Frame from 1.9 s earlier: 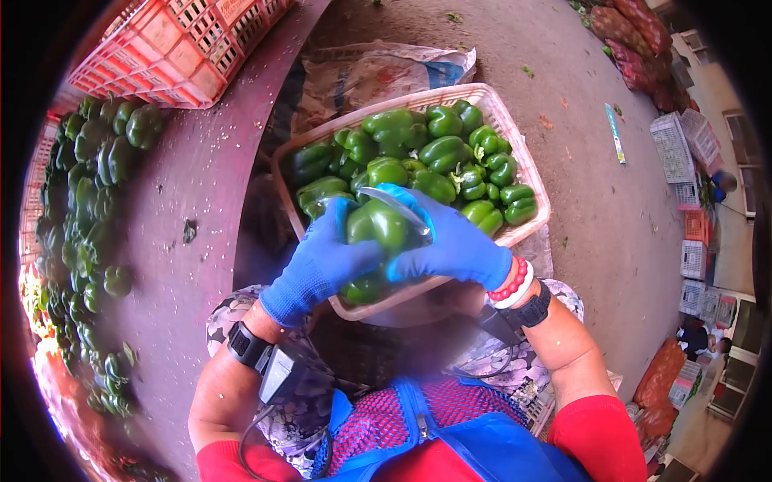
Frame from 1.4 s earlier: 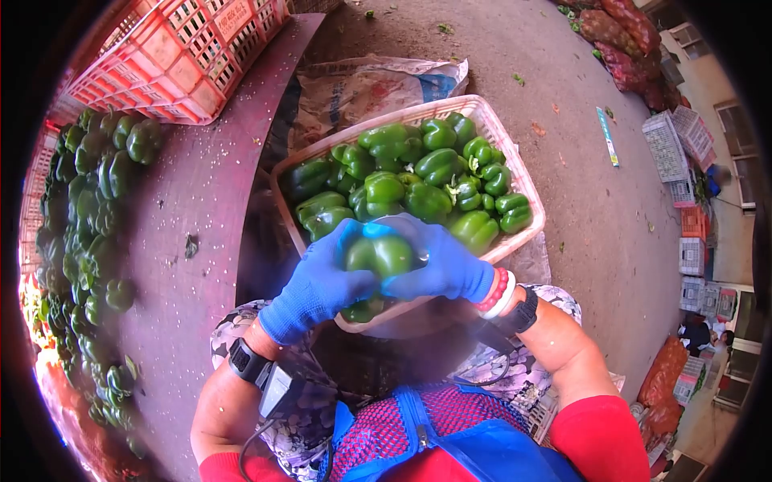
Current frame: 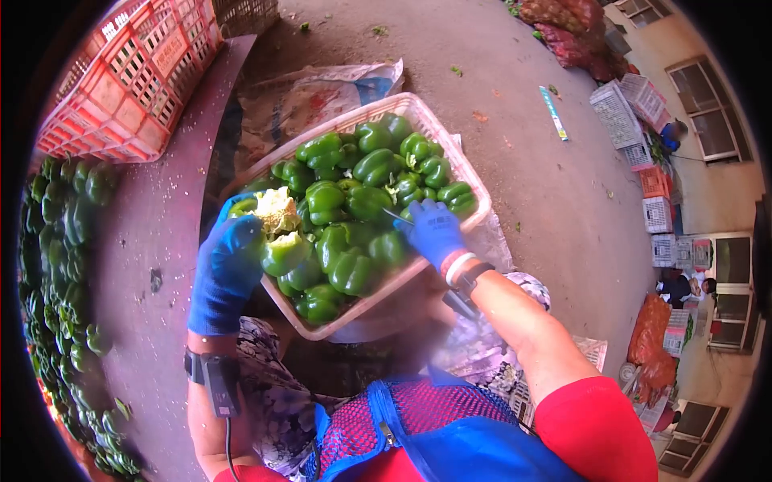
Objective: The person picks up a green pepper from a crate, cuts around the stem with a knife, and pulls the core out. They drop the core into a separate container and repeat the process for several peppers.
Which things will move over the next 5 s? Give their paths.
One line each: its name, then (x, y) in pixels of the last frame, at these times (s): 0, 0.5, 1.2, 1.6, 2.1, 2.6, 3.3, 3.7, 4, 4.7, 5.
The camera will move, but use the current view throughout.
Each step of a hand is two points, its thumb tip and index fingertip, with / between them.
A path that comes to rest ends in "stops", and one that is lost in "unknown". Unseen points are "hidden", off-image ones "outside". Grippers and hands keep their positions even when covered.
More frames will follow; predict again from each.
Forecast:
curved knife with wooden handle: (404, 222) hidden hidden (488, 165) (506, 183) (449, 194) (363, 200) (351, 190) (358, 167) (315, 199) (338, 205)
green bell pepper: (268, 227) (313, 251) (303, 273) hidden hidden hidden hidden hidden hidden hidden hidden
pale pepper core: (277, 210) (328, 241) (351, 211) (457, 168) (483, 185) (416, 184) (178, 463) outside hidden hidden hidden
left hand: (264, 238)/(261, 218) (302, 256)/(313, 222) (308, 265)/(303, 238) (414, 235)/(378, 215) (412, 256)/(379, 220) (385, 238)/(372, 196) (193, 478)/(183, 446) outside outside (109, 415)/(100, 430) (109, 419)/(106, 420)
right hand: (400, 227)/(416, 209) (327, 262)/(312, 207) (345, 221)/(361, 186) (468, 156)/(466, 156) (496, 170)/(485, 170) (434, 169)/(417, 184) (347, 174)/(354, 190) (334, 165)/(327, 182) (347, 147)/(335, 159) (301, 182)/(291, 192) (316, 188)/(314, 206)

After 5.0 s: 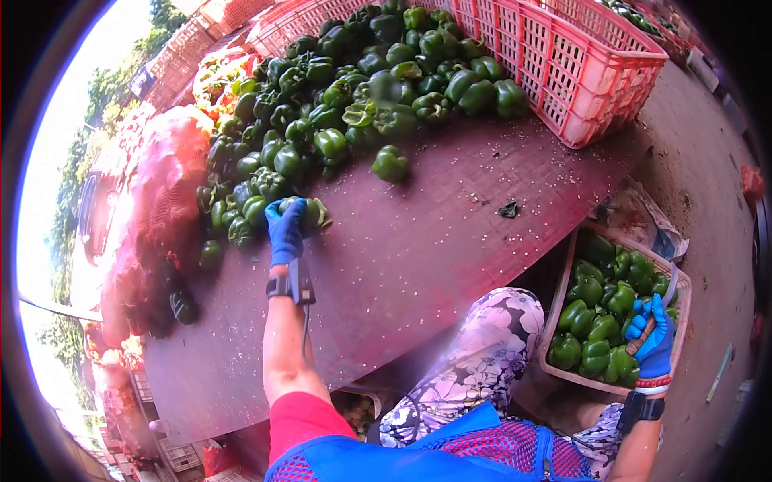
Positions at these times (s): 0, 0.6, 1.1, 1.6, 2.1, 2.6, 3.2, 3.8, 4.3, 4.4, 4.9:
curved knife with wooden handle: (657, 317) (666, 308) (633, 322) (620, 320) (665, 332) (697, 339) (653, 357) (661, 336) (669, 337) stops
green bell pepper: (308, 216) (637, 296) (625, 298) (621, 262) (629, 335) (627, 269) (622, 292) (646, 310) (643, 333) stops
pale pepper core: hidden hidden hidden hidden (639, 335) (637, 258) (634, 287) (654, 301) (647, 328) stops
left hand: (298, 201)/(285, 196) (635, 316)/(633, 279) (627, 315)/(627, 287) (631, 272)/(626, 260) (632, 336)/(641, 310) (630, 275)/(634, 259) (625, 306)/(629, 286) (651, 312)/(656, 281) (643, 345)/(642, 321) (646, 337)/(646, 319) (656, 316)/(650, 311)
right hand: (658, 297)/(648, 304) (658, 311)/(649, 280) (631, 335)/(652, 300) (613, 331)/(633, 304) (650, 338)/(641, 309) (691, 330)/(681, 318) (650, 363)/(655, 366) (651, 333)/(651, 308) (654, 364)/(660, 310) (654, 369)/(660, 309) (665, 339)/(651, 320)

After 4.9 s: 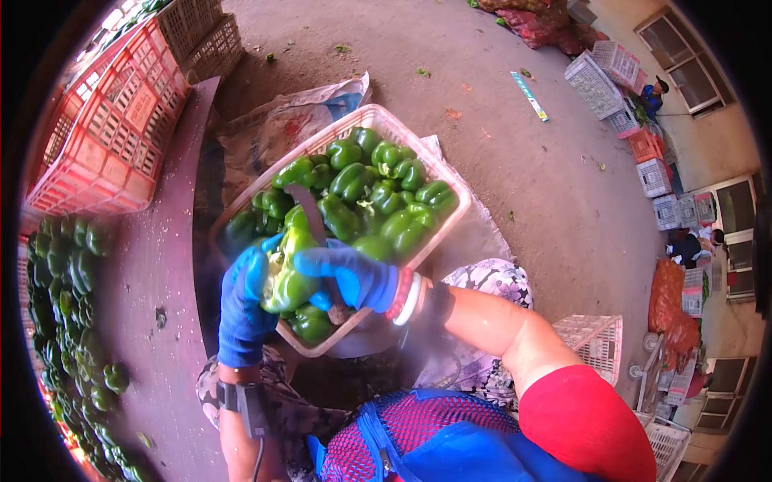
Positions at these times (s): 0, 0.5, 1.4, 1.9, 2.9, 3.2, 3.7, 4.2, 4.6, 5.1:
curved knife with wooden handle: (320, 239) (310, 213) (364, 116) (373, 118) (287, 230) (265, 226) (288, 244) (310, 243) (306, 240) (301, 236)
green bell pepper: (291, 268) (288, 240) hidden hidden hidden hidden hidden hidden hidden hidden
green bell pepper: (116, 377) (116, 377) (116, 377) (116, 377) (114, 379) (121, 336) (277, 273) (279, 236) (263, 234) (280, 261)
pale pepper core: (273, 268) (258, 265) (236, 262) (220, 258) hidden hidden hidden hidden hidden hidden
left hand: (266, 258)/(282, 241) (276, 237)/(272, 245) (214, 250)/(233, 255) (195, 251)/(231, 241) (116, 384)/(118, 391) (126, 343)/(122, 327) (275, 295)/(278, 262) (287, 252)/(273, 236) (278, 251)/(244, 232) (286, 283)/(276, 247)
right hand: (302, 258)/(279, 257) (289, 236)/(283, 241) (354, 129)/(365, 122) (368, 129)/(368, 111) (282, 224)/(282, 241) (251, 248)/(252, 250) (281, 305)/(251, 226) (314, 255)/(308, 203) (299, 260)/(298, 204) (281, 280)/(261, 204)

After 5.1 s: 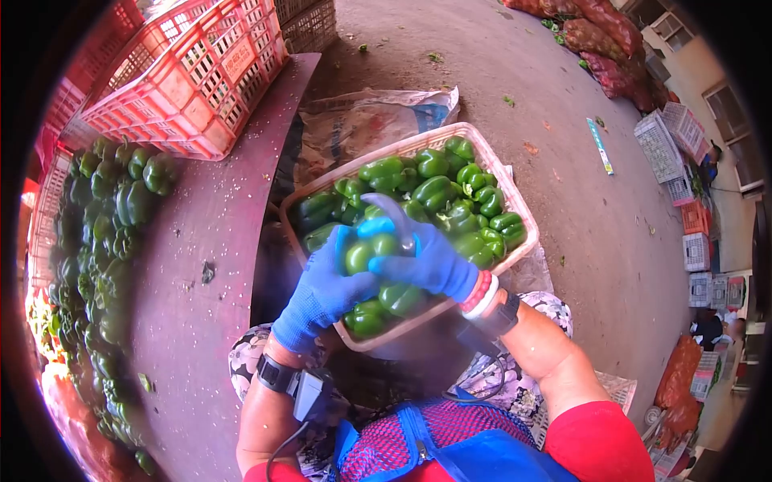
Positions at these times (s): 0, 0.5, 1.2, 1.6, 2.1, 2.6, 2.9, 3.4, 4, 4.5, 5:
curved knife with wooden handle: (405, 236) (477, 174) (529, 183) (470, 199) (440, 201) (425, 207) (423, 200) hidden hidden hidden (333, 195)
green bell pepper: (373, 254) (427, 199) (491, 189) (444, 224) (401, 237) (395, 228) (396, 219) (427, 160) (411, 162) (372, 180) hidden
left hand: (375, 277)/(369, 239) (303, 245)/(337, 207) (471, 235)/(451, 200) (424, 228)/(427, 223) (410, 249)/(410, 253) (394, 212)/(392, 213) (381, 197)/(382, 198) (374, 183)/(372, 201) (337, 194)/(348, 193) (188, 192)/(221, 194) (199, 189)/(234, 192)
right hand: (374, 273)/(369, 194) (450, 177)/(434, 167) (516, 173)/(498, 166) (449, 214)/(432, 195) (417, 230)/(391, 213) (399, 211)/(383, 204) (400, 201)/(384, 204) (409, 174)/(402, 172) (400, 183)/(393, 178) (356, 172)/(350, 176) (327, 222)/(339, 204)

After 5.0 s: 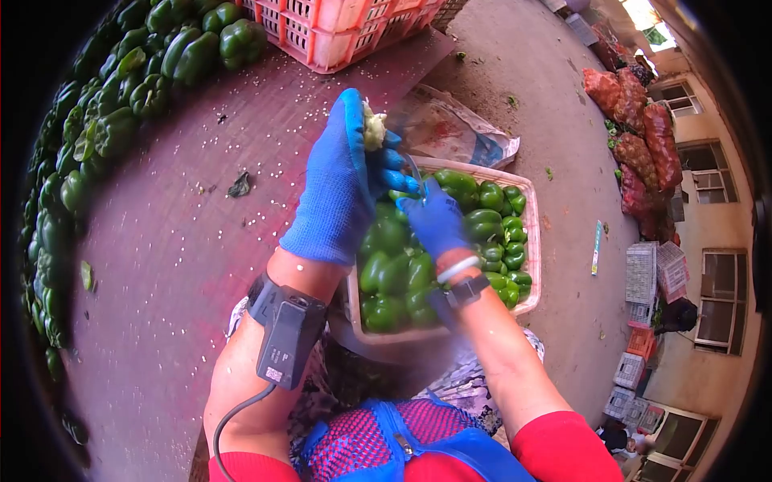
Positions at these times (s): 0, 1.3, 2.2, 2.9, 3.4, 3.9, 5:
curved knife with wooden handle: (419, 183) (488, 233) (513, 216) (448, 220) (505, 215) (484, 224) (479, 217)
large green bell pepper: hidden (80, 158) (80, 158) (80, 158) (109, 158) (136, 158) (507, 197)
left hand: (351, 94)/(388, 129) (176, 428)/(169, 430) (230, 118)/(229, 108) (185, 196)/(189, 175) (151, 110)/(127, 109) (136, 162)/(128, 147) (469, 204)/(447, 172)
right hand: (401, 205)/(417, 193) (492, 208)/(470, 202) (524, 193)/(509, 183) (426, 231)/(420, 208) (495, 207)/(488, 212) (468, 226)/(472, 225) (461, 215)/(476, 215)

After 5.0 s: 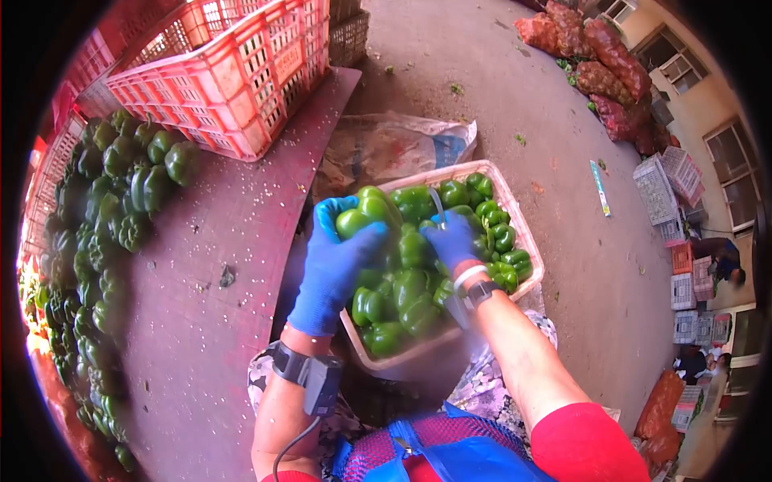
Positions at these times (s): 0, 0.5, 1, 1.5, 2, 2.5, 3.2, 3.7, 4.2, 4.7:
curved knife with wooden handle: (442, 219) (450, 233) (504, 207) (430, 245) (435, 248) (466, 247) (539, 189) (504, 208) (445, 239) (464, 248)
large green bell pepper: (368, 221) (426, 228) (422, 222) (413, 223) (386, 190) (443, 252) (368, 200) (399, 198) (411, 227) (428, 258)
left hand: (381, 227)/(358, 207) (418, 260)/(393, 207) (419, 258)/(412, 214) (415, 243)/(382, 216) (360, 208)/(332, 171) (424, 278)/(425, 232) (307, 199)/(334, 183) (351, 192)/(369, 186) (400, 244)/(392, 194) (417, 268)/(396, 252)
right hand: (423, 226)/(439, 218) (432, 233)/(416, 221) (498, 192)/(472, 176) (430, 254)/(446, 200) (435, 265)/(449, 221) (440, 271)/(422, 229) (518, 190)/(523, 189) (476, 214)/(488, 194) (420, 244)/(415, 259) (436, 275)/(423, 244)

